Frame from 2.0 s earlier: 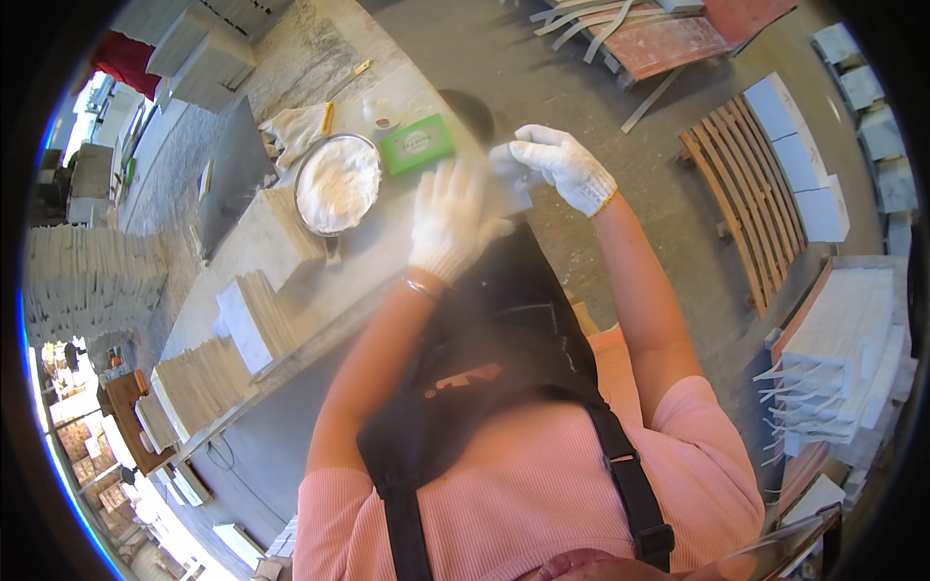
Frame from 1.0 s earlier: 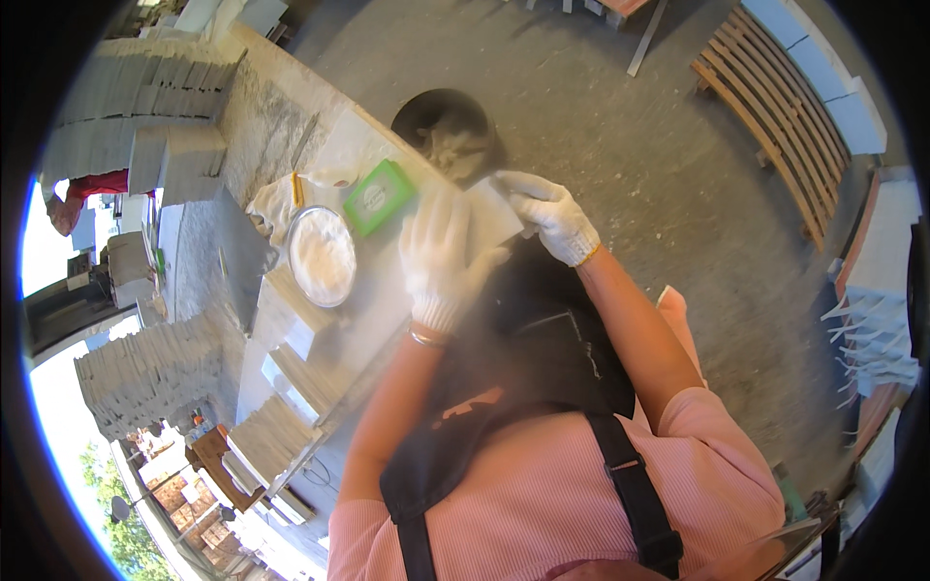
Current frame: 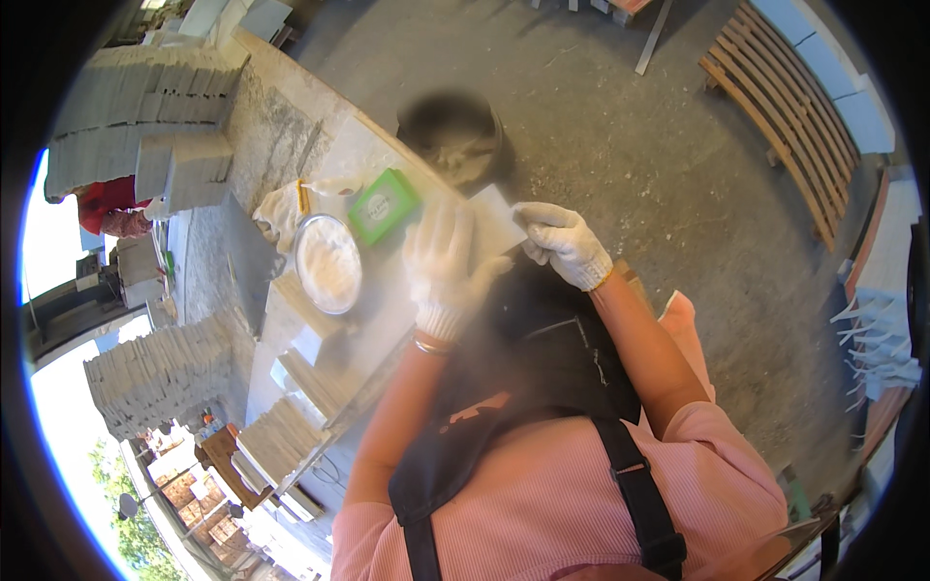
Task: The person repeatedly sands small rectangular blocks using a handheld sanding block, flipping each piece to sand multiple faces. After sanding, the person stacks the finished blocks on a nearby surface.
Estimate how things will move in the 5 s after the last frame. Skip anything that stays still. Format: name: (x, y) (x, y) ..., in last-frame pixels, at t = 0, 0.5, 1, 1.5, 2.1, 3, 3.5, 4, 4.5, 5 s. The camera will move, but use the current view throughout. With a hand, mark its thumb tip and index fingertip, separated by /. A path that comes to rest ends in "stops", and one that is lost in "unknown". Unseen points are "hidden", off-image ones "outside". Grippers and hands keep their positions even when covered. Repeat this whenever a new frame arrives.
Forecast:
small flat metal blade: (519, 221) (519, 218) (511, 198) (570, 192) (540, 181) (547, 194) hidden hidden hidden hidden
white rectangular marble tile: (482, 227) (482, 225) (483, 226) (479, 223) (458, 223) (487, 235) stops
left hand: (504, 262)/(462, 208) (504, 264)/(463, 207) (504, 264)/(465, 209) (505, 256)/(468, 204) (449, 233)/(453, 219) (474, 228)/(472, 210) (489, 280)/(465, 215) stops
right hand: (527, 225)/(509, 205) (529, 226)/(511, 207) (522, 213)/(506, 191) (579, 211)/(564, 183) (567, 208)/(553, 175) (579, 195)/(556, 175) (538, 209)/(521, 190) stops

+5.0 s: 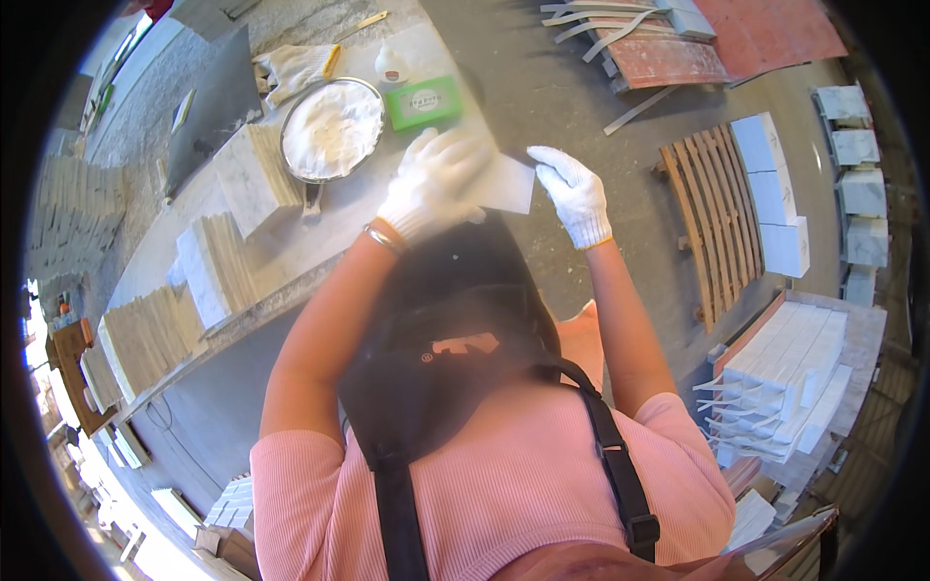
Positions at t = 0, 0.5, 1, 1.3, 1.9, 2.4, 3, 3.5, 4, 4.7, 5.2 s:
small flat metal blade: hidden (554, 212) (564, 189) (574, 178) (455, 158) (540, 164) (479, 228) (422, 306) (532, 249) (524, 225) (505, 224)
white rectangular marble tile: (487, 180) (486, 178) (506, 201) (463, 256) (452, 274) (434, 269) (403, 237) (397, 233) (413, 243) (239, 277) (186, 278)
left hand: (474, 214)/(487, 149) (474, 206)/(484, 146) (508, 253)/(507, 176) (411, 224)/(500, 218) (400, 247)/(479, 242) (368, 235)/(464, 232) (339, 224)/(425, 194) (340, 220)/(417, 194) (353, 225)/(437, 207) (201, 260)/(212, 232) (183, 255)/(168, 247)
right hand: (540, 172)/(533, 153) (574, 230)/(567, 208) (568, 216)/(569, 189) (572, 212)/(568, 186) (449, 202)/(479, 154) (531, 198)/(541, 173) (473, 262)/(468, 237) (421, 308)/(411, 250) (507, 261)/(526, 215) (501, 241)/(507, 199) (485, 240)/(492, 197)

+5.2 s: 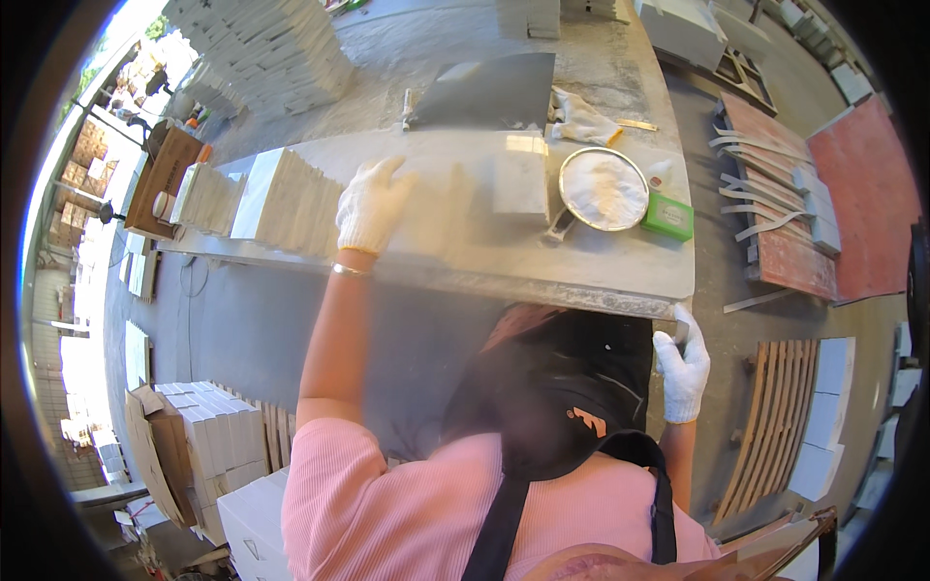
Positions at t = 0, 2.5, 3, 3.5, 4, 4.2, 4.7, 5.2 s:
small flat metal blade: (679, 333) (622, 198) (629, 208) stops
white rectangular marble tile: (520, 176) (564, 290) (575, 295) (578, 290) (583, 291) (576, 290) (564, 284) (428, 204)
left hand: (416, 178)/(398, 160) (508, 258)/(572, 267) (517, 261)/(584, 270) (518, 255)/(588, 269) (519, 257)/(593, 261) (510, 256)/(589, 263) (514, 249)/(570, 257) (402, 182)/(411, 166)
right hand: (659, 337)/(677, 310) (621, 207)/(625, 194) (634, 277)/(641, 250) (602, 325)/(614, 293) (604, 341)/(628, 293) (603, 334)/(627, 288) (604, 328)/(627, 286) (608, 321)/(622, 285)

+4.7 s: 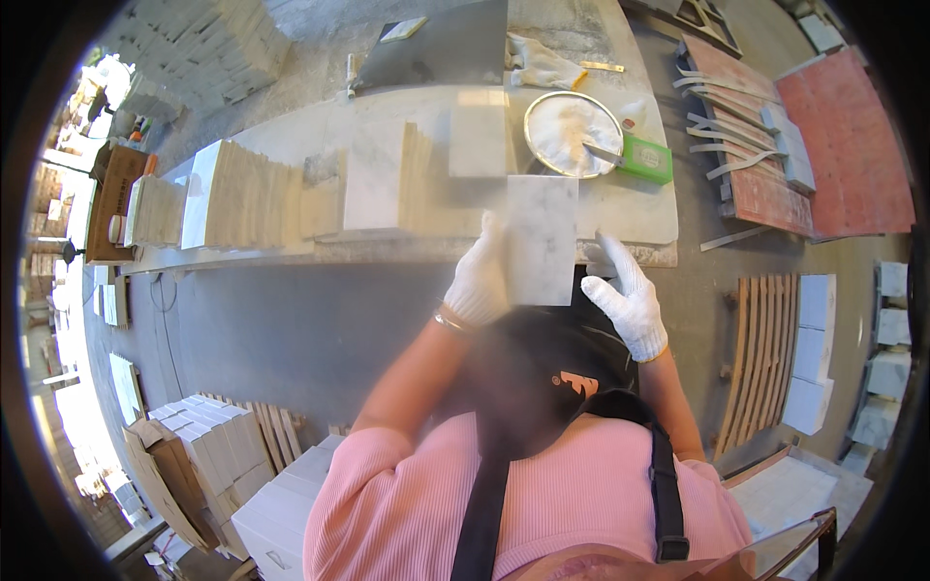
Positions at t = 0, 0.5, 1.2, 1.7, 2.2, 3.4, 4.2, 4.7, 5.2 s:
white rectangular marble tile: (541, 240) (382, 172) (366, 175) (366, 175) (366, 175) (366, 175) (366, 175) (366, 175) hidden
white rectangular marble tile: (478, 134) (478, 134) (478, 134) (477, 137) (522, 212) (588, 248) (582, 257) (503, 221) (364, 165)
left hand: (483, 208)/(544, 210) (351, 153)/(359, 134) (510, 178)/(462, 140) (496, 170)/(440, 132) (505, 232)/(482, 194) (554, 242)/(573, 225) (553, 253)/(567, 244) (467, 217)/(475, 202) (332, 158)/(325, 147)
right hand: (588, 282)/(607, 235) (591, 273)/(601, 234) (579, 274)/(590, 234) (579, 273)/(588, 234) (551, 254)/(565, 196) (624, 222)/(601, 215) (614, 236)/(597, 222) (597, 246)/(582, 233) (597, 250)/(583, 235)

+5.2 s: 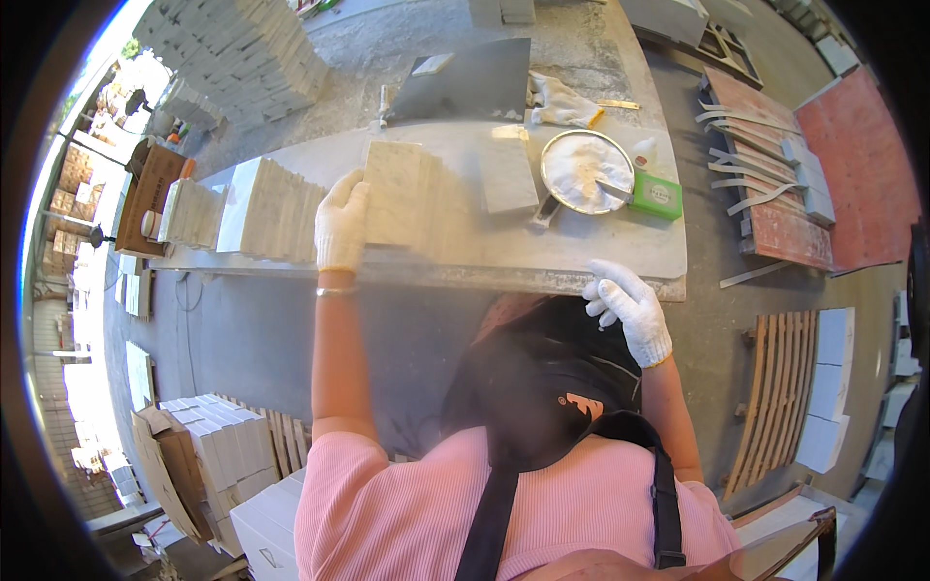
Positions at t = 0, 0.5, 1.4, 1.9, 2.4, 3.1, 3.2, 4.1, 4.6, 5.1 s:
white rectangular marble tile: (507, 170) (507, 170) (526, 218) (546, 263) (536, 256) (547, 260) (549, 261) (569, 280) (546, 254) (441, 201)
left hand: (364, 184)/(357, 173) (538, 215)/(500, 170) (549, 269)/(480, 203) (538, 257)/(548, 239) (527, 251)/(536, 235) (532, 255)/(542, 241) (531, 253)/(543, 242) (527, 258)/(553, 260) (506, 232)/(538, 227) (397, 184)/(422, 174)
right hand: (606, 283)/(594, 268) (595, 285)/(586, 271) (579, 253)/(568, 240) (578, 265)/(563, 250) (574, 329)/(567, 291) (587, 321)/(574, 289) (590, 314)/(576, 291) (600, 307)/(588, 308) (606, 300)/(591, 293) (611, 300)/(595, 292)

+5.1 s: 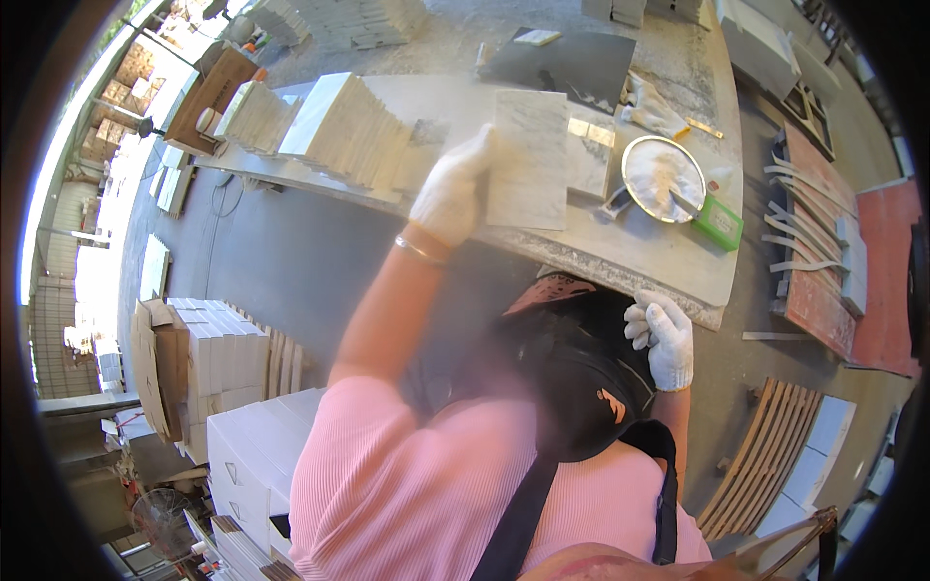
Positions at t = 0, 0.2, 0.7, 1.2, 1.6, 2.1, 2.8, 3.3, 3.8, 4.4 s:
white rectangular marble tile: (527, 160) (471, 138) (464, 145) stops
white rectangular marble tile: (589, 157) (589, 157) (589, 157) (589, 157) (589, 157) (589, 157) (556, 136) (322, 83) (316, 104) (316, 104)
left hand: (490, 131)/(513, 130) (454, 110)/(471, 116) (489, 123)/(482, 94) (615, 372)/(626, 350) (600, 386)/(615, 355) (600, 208)/(581, 169) (602, 173)/(567, 108) (330, 110)/(289, 63) (398, 122)/(383, 71) (599, 187)/(568, 127)

